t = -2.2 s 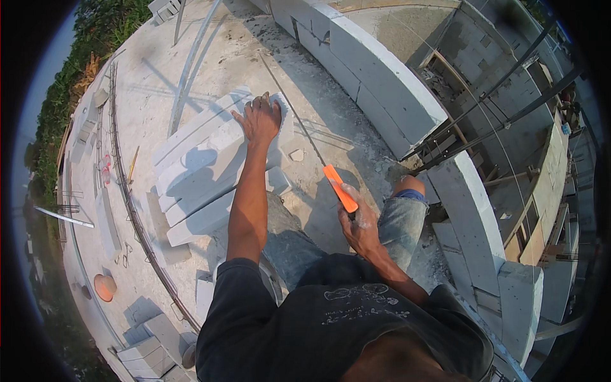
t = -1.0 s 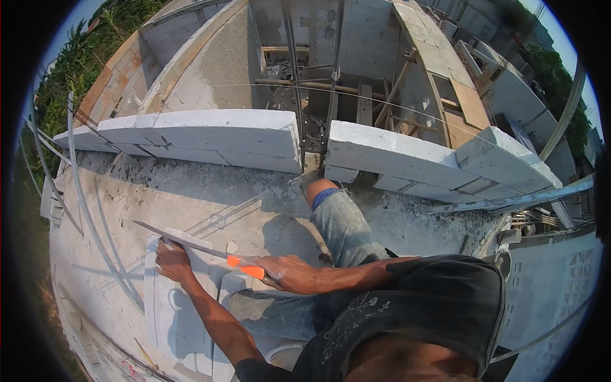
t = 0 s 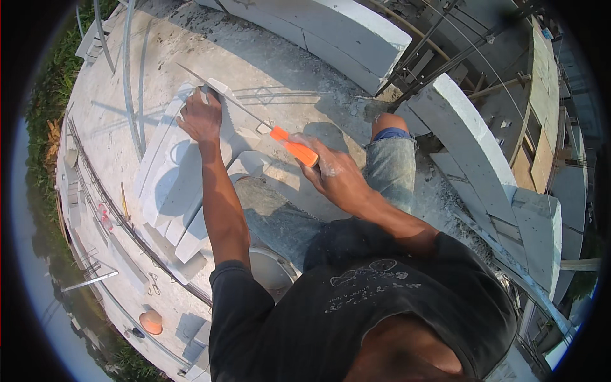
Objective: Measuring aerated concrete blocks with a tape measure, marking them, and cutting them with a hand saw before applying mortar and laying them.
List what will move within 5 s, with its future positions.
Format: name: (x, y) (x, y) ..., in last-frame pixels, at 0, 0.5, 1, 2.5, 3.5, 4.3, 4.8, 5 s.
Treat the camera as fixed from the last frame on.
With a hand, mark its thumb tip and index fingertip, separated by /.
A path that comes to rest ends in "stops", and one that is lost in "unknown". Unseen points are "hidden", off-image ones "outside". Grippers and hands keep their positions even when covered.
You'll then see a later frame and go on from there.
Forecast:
hand saw with orange handle: (258, 119) (231, 93) (244, 114) (228, 102) (269, 135) (238, 108) (257, 130) (259, 130)
left hand: (212, 93)/(200, 87) (214, 92)/(203, 87) (209, 89)/(199, 85) (228, 96)/(206, 81) (224, 103)/(198, 88) stops
right hand: (303, 162)/(296, 132) (283, 142)/(275, 113) (298, 162)/(289, 135) (264, 132)/(267, 109) (314, 170)/(313, 147) (277, 133)/(276, 113) (299, 157)/(299, 137) (299, 148)/(299, 126)

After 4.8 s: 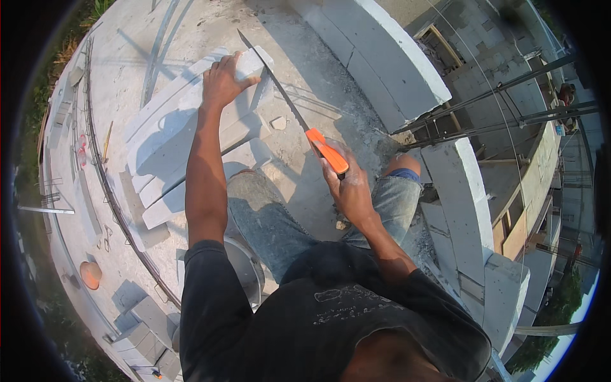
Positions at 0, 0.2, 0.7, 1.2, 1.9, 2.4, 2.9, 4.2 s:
hand saw with orange handle: (299, 117) (299, 117) (293, 77) (279, 68) (302, 77) (325, 37) (330, 38) (288, 77)
right hand: (330, 161)/(338, 142) (332, 152)/(340, 131) (316, 123)/(321, 107) (302, 109)/(309, 94) (329, 130)/(346, 103) (328, 94)/(348, 67) (334, 95)/(352, 69) (316, 119)/(328, 99)

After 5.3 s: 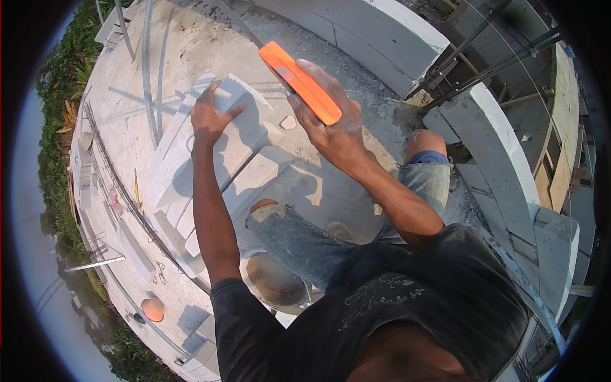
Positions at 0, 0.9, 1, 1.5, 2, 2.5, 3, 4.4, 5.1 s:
hand saw with orange handle: (265, 50) (266, 61) (277, 104) (287, 119) (304, 92) (332, 110) stops
left hand: (241, 107)/(217, 83) (242, 108)/(220, 83) (245, 110)/(226, 84) (243, 111)/(223, 85) (240, 115)/(223, 88) (307, 267)/(286, 263) (215, 182)/(178, 166) outside/(330, 375) (398, 349)/(386, 346)
right hand: (291, 106)/(299, 71) (293, 119)/(301, 86) (305, 139)/(310, 114) (308, 142)/(312, 119) (332, 136)/(321, 116) (342, 173)/(329, 160) (378, 137)/(371, 116) (218, 248)/(204, 263) (466, 224)/(457, 210)

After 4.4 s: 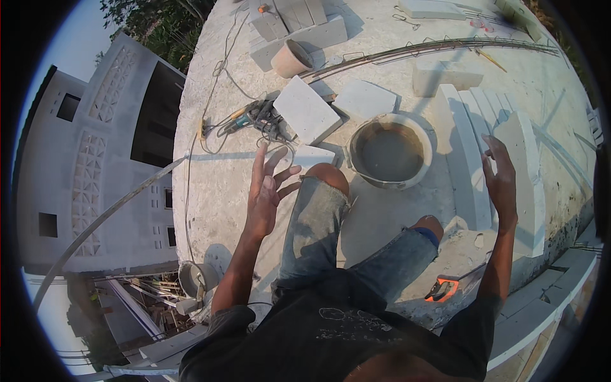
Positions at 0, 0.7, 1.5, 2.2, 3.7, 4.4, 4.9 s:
orange and black tape measure: (264, 9) (264, 9) (264, 9) (261, 10) (123, 274) (128, 313) outside
left hand: (276, 185)/(274, 155) (276, 253)/(285, 240) (265, 223)/(267, 208) (314, 100)/(318, 126) (137, 289)/(159, 279) (425, 303)/(427, 253) (323, 144)/(321, 142)
right hand: (488, 161)/(488, 140) (368, 353)/(370, 344) (314, 11)/(331, 20) (264, 24)/(257, 17) (131, 265)/(142, 300) (138, 302)/(147, 315) outside

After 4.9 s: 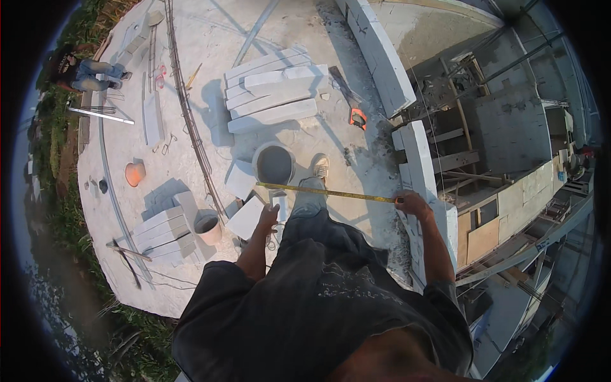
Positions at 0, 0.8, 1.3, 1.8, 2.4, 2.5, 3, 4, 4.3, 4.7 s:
orange and black tape measure: (398, 201) (340, 66) (346, 69) (348, 71) (336, 132) (329, 156) (366, 146) (313, 154) (294, 171) (298, 159)
left hand: (278, 203)/(276, 204) (342, 215)/(326, 225) (351, 210)/(336, 225) (348, 205)/(331, 219) (271, 143)/(275, 151) (254, 126)/(256, 134) (306, 213)/(302, 208) (311, 144)/(315, 150) (300, 178)/(296, 172) (303, 167)/(297, 157)
right hand: (397, 204)/(395, 197) (349, 81)/(345, 77) (353, 83)/(349, 80) (352, 85)/(349, 81) (336, 140)/(330, 135) (329, 162)/(325, 156) (360, 156)/(369, 145) (358, 184)/(367, 171) (361, 199)/(367, 196) (371, 202)/(369, 199)

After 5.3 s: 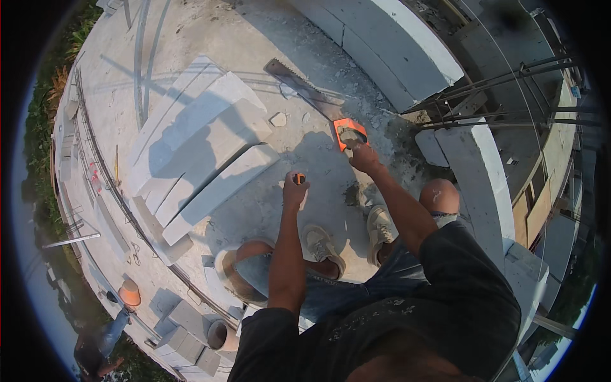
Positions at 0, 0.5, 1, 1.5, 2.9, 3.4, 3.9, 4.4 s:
orange and black tape measure: (299, 179) (371, 111) (468, 219) (499, 311) (510, 304) (450, 206) (381, 160) (344, 162)
left hand: (308, 185)/(300, 170) (379, 105)/(379, 94) (467, 183)/(462, 176) (476, 117)/(471, 113) (475, 98)/(476, 102) (419, 181)/(415, 155) (203, 151)/(181, 121) (210, 137)/(181, 113)
right hand: (349, 158)/(344, 140) (366, 138)/(382, 92) (458, 226)/(478, 210) (488, 303)/(498, 297) (498, 296)/(509, 291) (446, 215)/(456, 188) (372, 171)/(378, 148) (330, 145)/(339, 128)

